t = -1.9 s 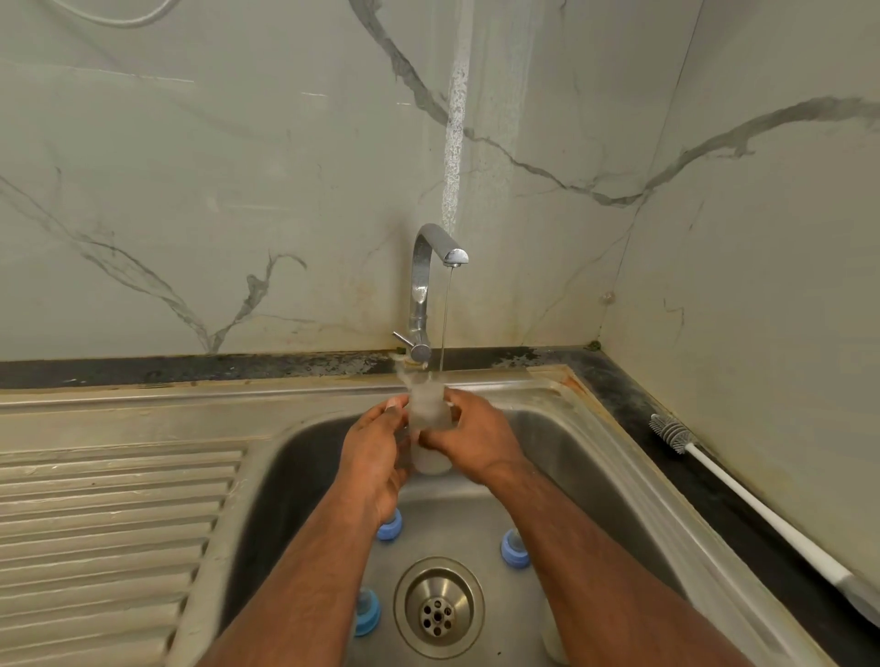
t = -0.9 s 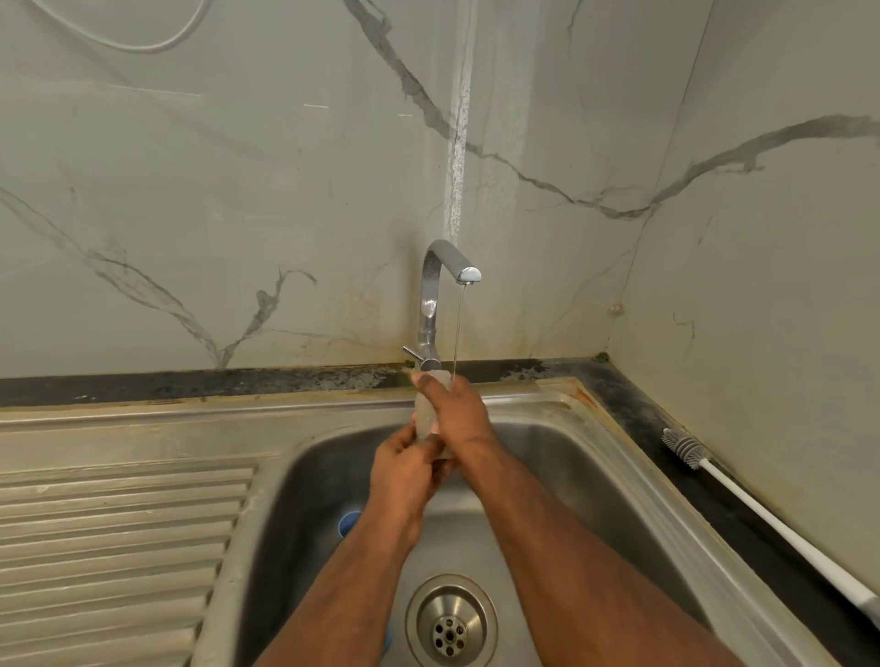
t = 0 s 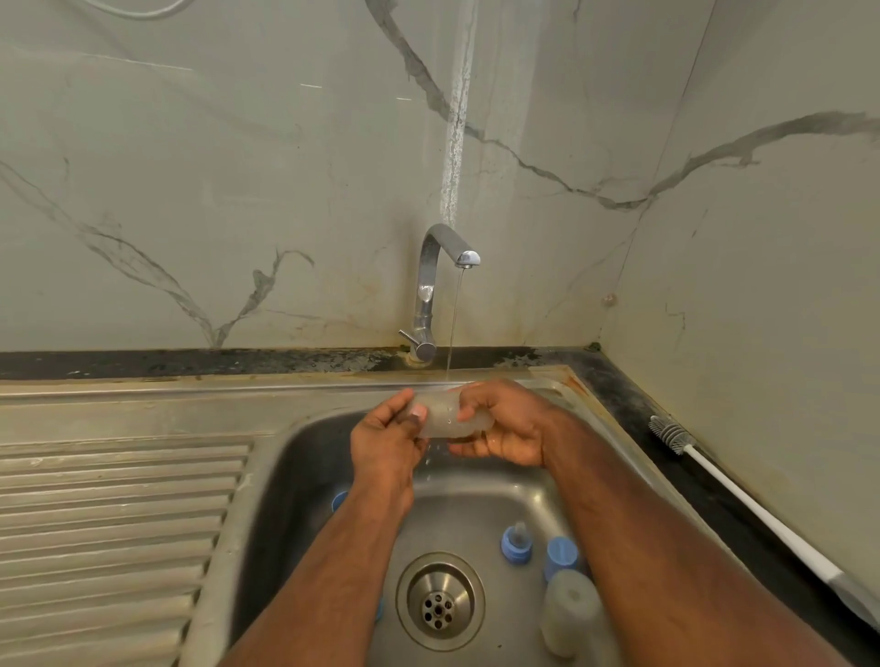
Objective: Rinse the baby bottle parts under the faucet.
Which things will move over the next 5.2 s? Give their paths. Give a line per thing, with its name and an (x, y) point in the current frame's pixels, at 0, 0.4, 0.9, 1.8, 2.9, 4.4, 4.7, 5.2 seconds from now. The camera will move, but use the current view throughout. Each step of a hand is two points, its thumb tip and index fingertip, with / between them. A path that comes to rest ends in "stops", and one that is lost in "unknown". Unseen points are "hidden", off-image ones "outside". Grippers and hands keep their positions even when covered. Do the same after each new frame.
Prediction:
translucent baby bottle: (448, 414) (446, 398) (438, 388) (448, 414) (438, 386) (454, 396) (444, 394) (454, 431)
left hand: (421, 413)/(414, 393) (419, 407)/(424, 382) (448, 416)/(422, 369) (425, 415)/(427, 390) (396, 401)/(400, 391) (432, 398)/(449, 394) (443, 406)/(434, 381) (424, 408)/(420, 388)
right hand: (452, 415)/(440, 408) (442, 396)/(444, 390) (420, 359)/(444, 360) (423, 405)/(462, 371) (421, 395)/(445, 352) (436, 343)/(425, 368) (458, 351)/(457, 351) (432, 446)/(439, 427)

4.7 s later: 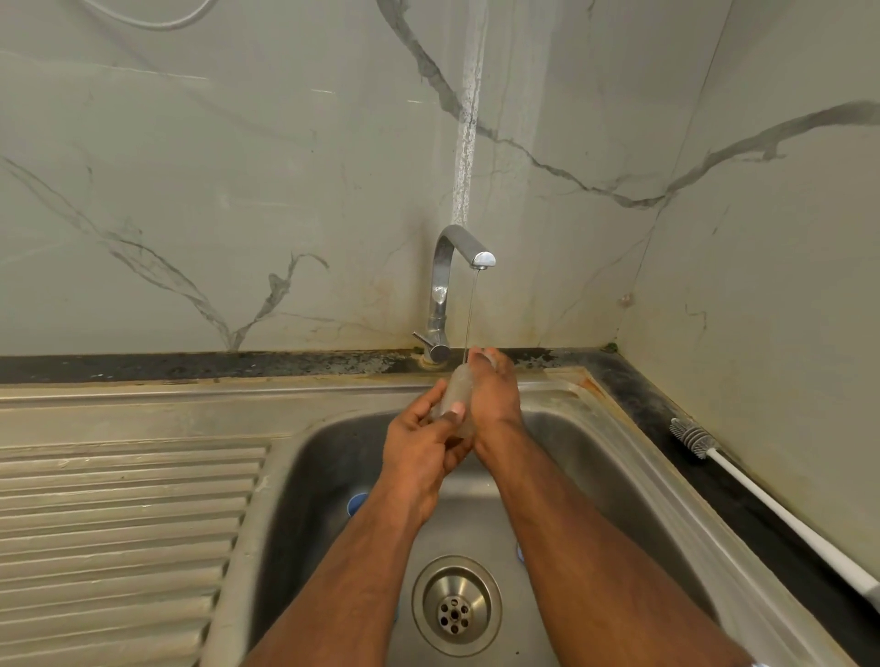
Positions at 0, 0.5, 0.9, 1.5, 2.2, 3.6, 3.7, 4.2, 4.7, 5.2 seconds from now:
translucent baby bottle: (459, 396) (470, 434) (462, 388) (457, 398) (464, 421) (451, 414) (456, 405) (450, 404) (450, 401) (466, 388)
left hand: (459, 409)/(449, 383) (439, 411)/(435, 391) (419, 391)/(427, 380) (425, 395)/(443, 387) (450, 408)/(443, 383) (452, 414)/(440, 382) (446, 407)/(443, 385) (453, 406)/(437, 387) (452, 412)/(443, 392) (419, 412)/(418, 396)
right hand: (473, 353)/(472, 353) (448, 449)/(455, 430) (433, 408)/(470, 370) (435, 417)/(458, 361) (457, 357)/(439, 400) (436, 364)/(437, 369) (446, 363)/(437, 363) (438, 358)/(454, 362) (441, 351)/(457, 352) (440, 377)/(470, 358)

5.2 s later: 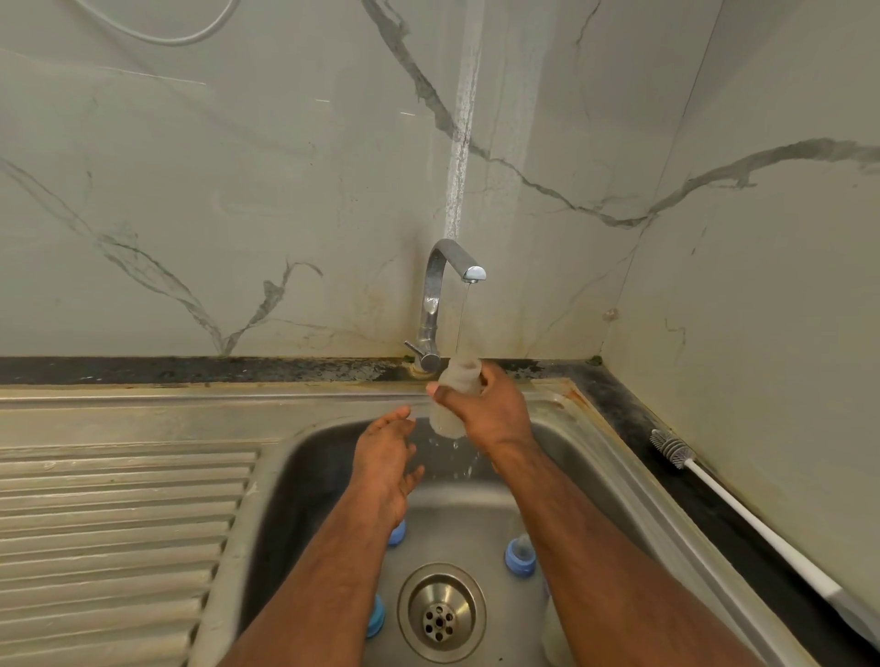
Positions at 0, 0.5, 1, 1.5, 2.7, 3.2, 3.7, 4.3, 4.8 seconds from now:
translucent baby bottle: (455, 396) (439, 406) (448, 419) (393, 417) (25, 434) (29, 432) (18, 446) stops
left hand: (409, 419)/(407, 403) (414, 410)/(432, 434) (450, 431)/(430, 380) (388, 432)/(373, 377) outside outside (71, 453)/(45, 368) (358, 503)/(361, 471) (361, 495)/(360, 459)
right hand: (429, 385)/(459, 367) (417, 407)/(444, 378) (440, 446)/(460, 389) (377, 444)/(391, 392) outside/(23, 380) outside/(38, 368) (93, 456)/(107, 371) (393, 509)/(402, 478) (395, 510)/(405, 506)

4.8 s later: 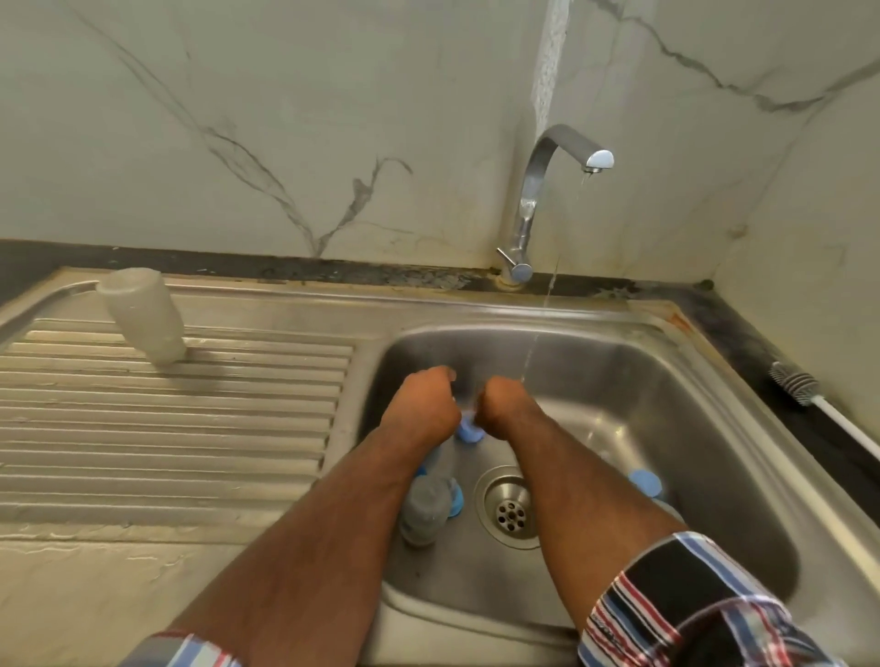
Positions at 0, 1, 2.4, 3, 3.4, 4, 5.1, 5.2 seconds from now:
blue bottle ring with clear nipple: (470, 430) (530, 334) (538, 348) (540, 345) (538, 332) (541, 328) (530, 328) (531, 332)
left hand: (447, 397)/(445, 365) (522, 336)/(532, 330) (517, 333)/(534, 334) (525, 338)/(532, 333) (525, 334)/(525, 322) (532, 337)/(530, 314) (511, 329)/(532, 332) (516, 321)/(536, 333)
right hand: (476, 415)/(484, 413) (535, 337)/(531, 325) (546, 327)/(541, 322) (536, 332)/(532, 327) (540, 323)/(536, 315) (535, 335)/(536, 310) (525, 341)/(521, 329) (525, 340)/(526, 335)

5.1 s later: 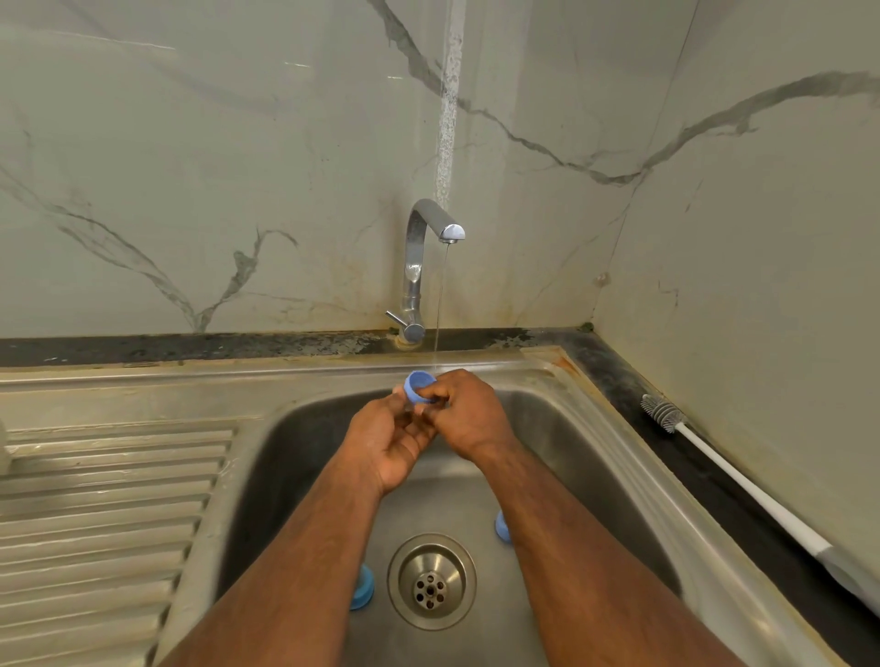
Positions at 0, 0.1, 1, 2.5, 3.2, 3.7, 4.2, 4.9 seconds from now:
blue bottle ring with clear nipple: (421, 388) (422, 392) (430, 384) (415, 385) (293, 410) (82, 432) (75, 452) (75, 452)
light blue bottle cap: hidden hidden hidden hidden (327, 505) (327, 505) (327, 505) (346, 517)
left hand: (404, 390)/(426, 391) (407, 382)/(429, 391) (392, 379)/(408, 383) (399, 391)/(397, 365) (171, 446)/(180, 420) (42, 443)/(31, 406) (145, 441)/(141, 397) (316, 465)/(316, 427)
right hand: (417, 402)/(414, 389) (417, 401)/(420, 395) (412, 395)/(423, 376) (391, 400)/(408, 402) (275, 425)/(295, 405) (51, 445)/(85, 409) (184, 417)/(185, 395) (349, 513)/(360, 495)

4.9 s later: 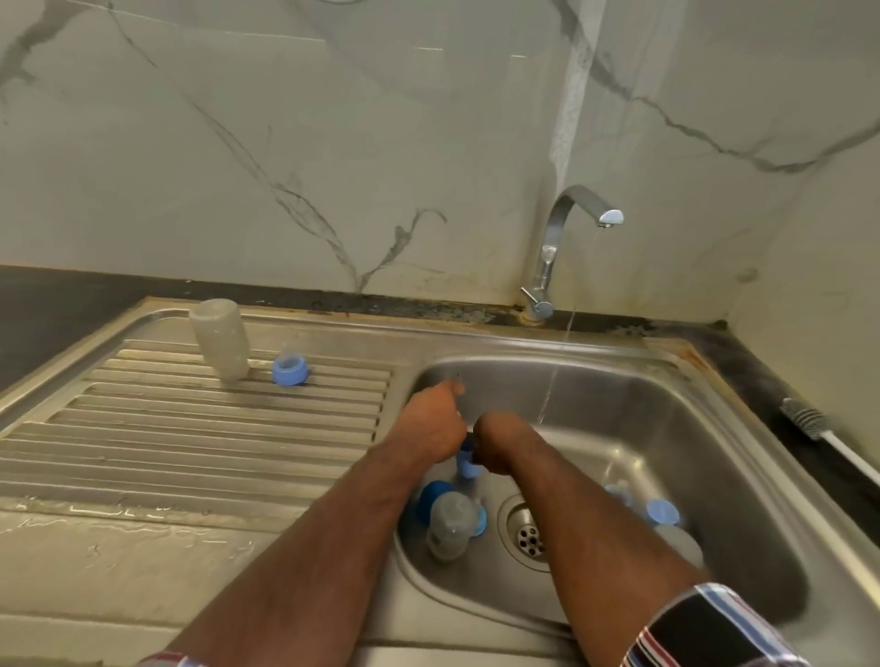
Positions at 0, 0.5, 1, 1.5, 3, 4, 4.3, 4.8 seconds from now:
light blue bottle cap: (469, 461) (563, 367) (575, 344) (566, 344) (559, 350) (567, 340) (554, 346) (562, 348)
left hand: (458, 410)/(457, 379) (570, 390)/(569, 361) (574, 359)/(594, 355) (548, 341)/(563, 327) (548, 356)/(557, 346) (556, 335)/(563, 311) (548, 342)/(555, 338) (563, 352)/(564, 338)
right hand: (474, 457)/(481, 445) (556, 361)/(570, 351) (568, 326)/(574, 318) (558, 330)/(562, 326) (565, 337)/(560, 329) (576, 338)/(571, 341) (562, 343)/(559, 327) (549, 366)/(564, 335)

